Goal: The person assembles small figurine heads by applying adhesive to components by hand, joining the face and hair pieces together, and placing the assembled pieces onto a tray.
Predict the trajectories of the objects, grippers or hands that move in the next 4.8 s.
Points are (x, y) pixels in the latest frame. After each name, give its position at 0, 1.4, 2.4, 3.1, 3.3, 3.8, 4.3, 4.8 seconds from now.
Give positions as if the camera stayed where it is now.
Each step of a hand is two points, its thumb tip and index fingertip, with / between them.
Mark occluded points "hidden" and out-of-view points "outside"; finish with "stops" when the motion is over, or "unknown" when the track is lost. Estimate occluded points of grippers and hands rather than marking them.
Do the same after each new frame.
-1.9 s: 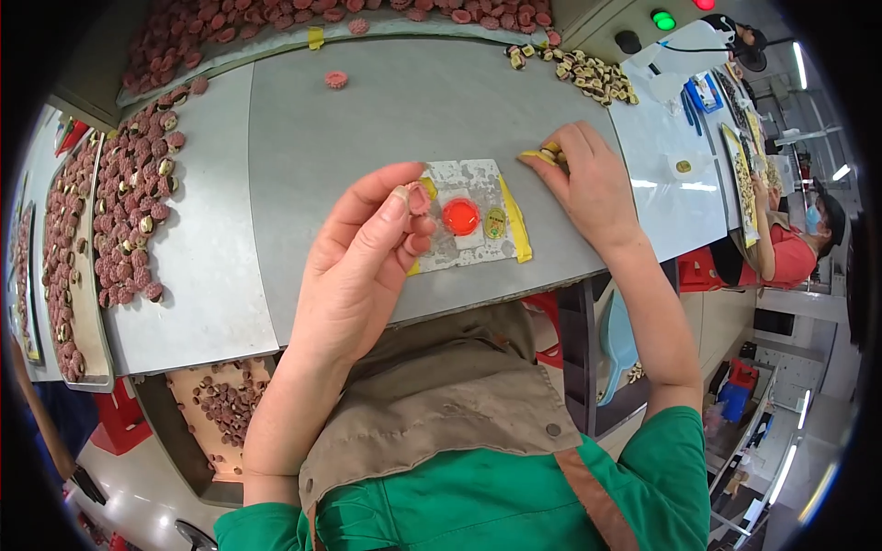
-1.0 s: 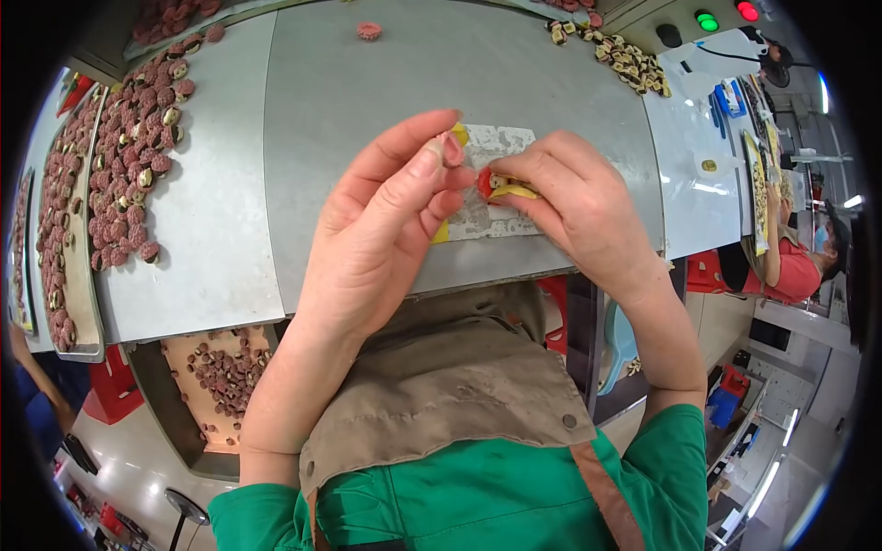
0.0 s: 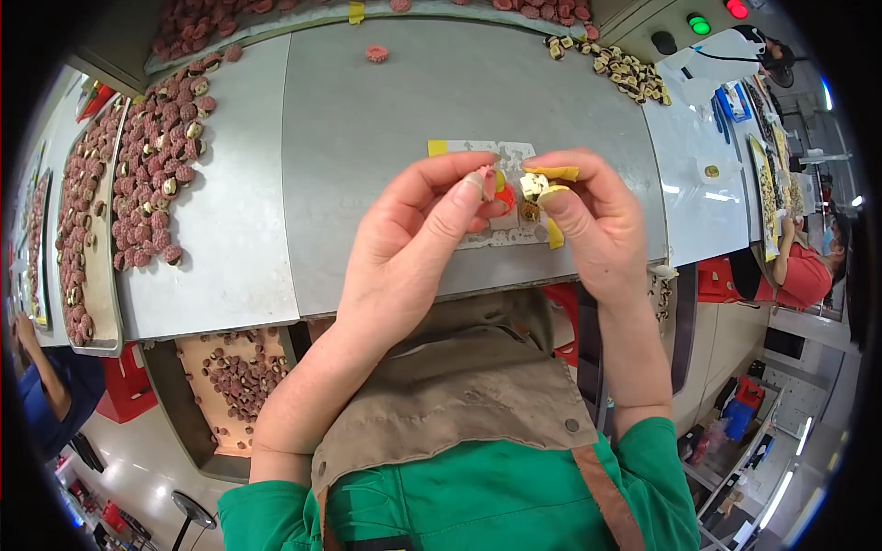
cream and dark figurine face piece: (532, 185) (512, 238) hidden hidden hidden hidden hidden hidden
pink figurine hair piece: (376, 54) (376, 54) hidden (460, 158) (458, 167) (455, 169) (449, 170) (482, 179)
cream and dark figurine face piece: hidden hidden (563, 56) (584, 150) (581, 152) (556, 167) (505, 205) (521, 197)
left hand: (467, 184)/(486, 159) (514, 254)/(498, 183) (413, 63)/(411, 52) (439, 164)/(452, 135) (427, 163)/(456, 139) (420, 164)/(453, 139) (425, 172)/(452, 137) (467, 189)/(482, 160)
right hand: (534, 204)/(524, 174) (493, 248)/(510, 212) (570, 68)/(575, 47) (581, 159)/(597, 144) (592, 170)/(598, 142) (572, 181)/(566, 159) (520, 213)/(506, 189) (518, 221)/(515, 192)

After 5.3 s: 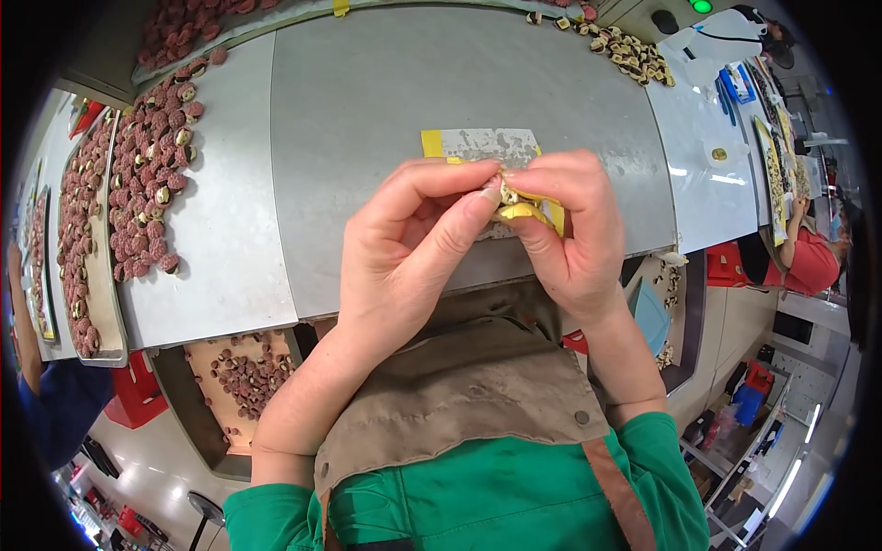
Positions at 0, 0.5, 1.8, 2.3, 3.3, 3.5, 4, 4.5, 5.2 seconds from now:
pink figurine hair piece: (492, 185) (506, 223) hidden hidden hidden hidden hidden hidden hidden
cream and dark figurine face piece: (509, 194) (516, 232) hidden hidden hidden hidden hidden hidden hidden
pink figurine hair piece: hidden hidden hidden (414, 123) (438, 152) (436, 152) (447, 160) (468, 167) (471, 183)
cream and dark figurine face piece: hidden hidden (532, 19) (575, 132) (502, 187) (496, 184) (519, 169) (483, 171) (485, 186)
left hand: (482, 203)/(484, 162) (524, 244)/(491, 147) (399, 14)/outside (398, 106)/(420, 99) (401, 151)/(431, 116) (400, 154)/(430, 117) (410, 155)/(446, 130) (450, 172)/(466, 144) (451, 154)/(479, 161)
right hand: (497, 219)/(516, 180) (486, 238)/(504, 206) (528, 32)/(533, 12) (589, 144)/(587, 124) (524, 193)/(509, 173) (521, 195)/(505, 176) (532, 181)/(522, 157) (495, 188)/(501, 151) (504, 198)/(504, 163)

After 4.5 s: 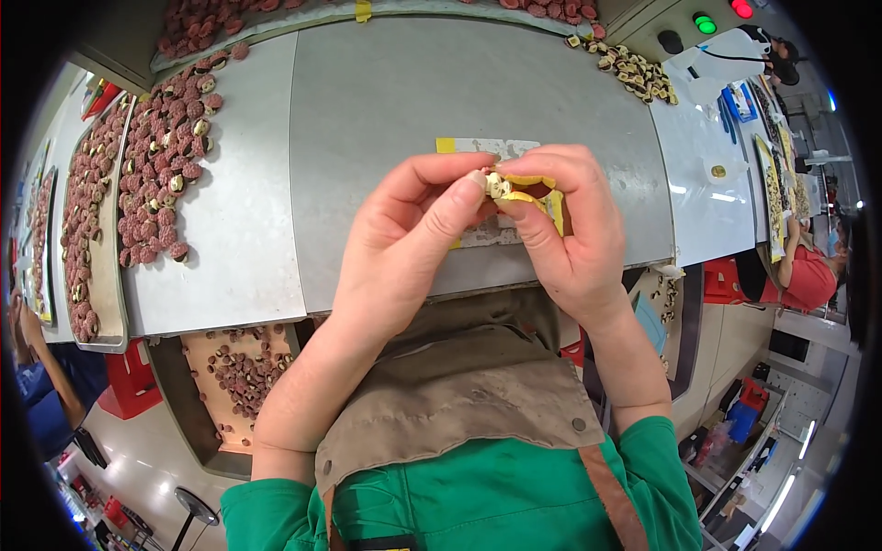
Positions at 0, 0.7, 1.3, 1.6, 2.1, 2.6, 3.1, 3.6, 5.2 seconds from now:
pink figurine hair piece: (484, 180) (486, 196) (456, 165) (459, 168) (480, 193) (498, 217) hidden hidden hidden
cream and dark figurine face piece: (498, 185) (499, 199) (507, 191) (514, 174) (495, 200) (512, 219) hidden hidden hidden
left hand: (468, 184)/(483, 159) (470, 167)/(494, 175) (416, 157)/(448, 132) (417, 154)/(458, 146) (471, 193)/(463, 152) (506, 233)/(481, 141) (309, 147)/(311, 130) (117, 127)/(109, 112) (381, 152)/(404, 118)
right hand: (508, 201)/(516, 167) (516, 211)/(518, 179) (529, 202)/(521, 182) (520, 193)/(515, 163) (491, 221)/(500, 168) (488, 226)/(498, 198) (557, 217)/(568, 158) (623, 180)/(619, 149) (590, 176)/(592, 134)

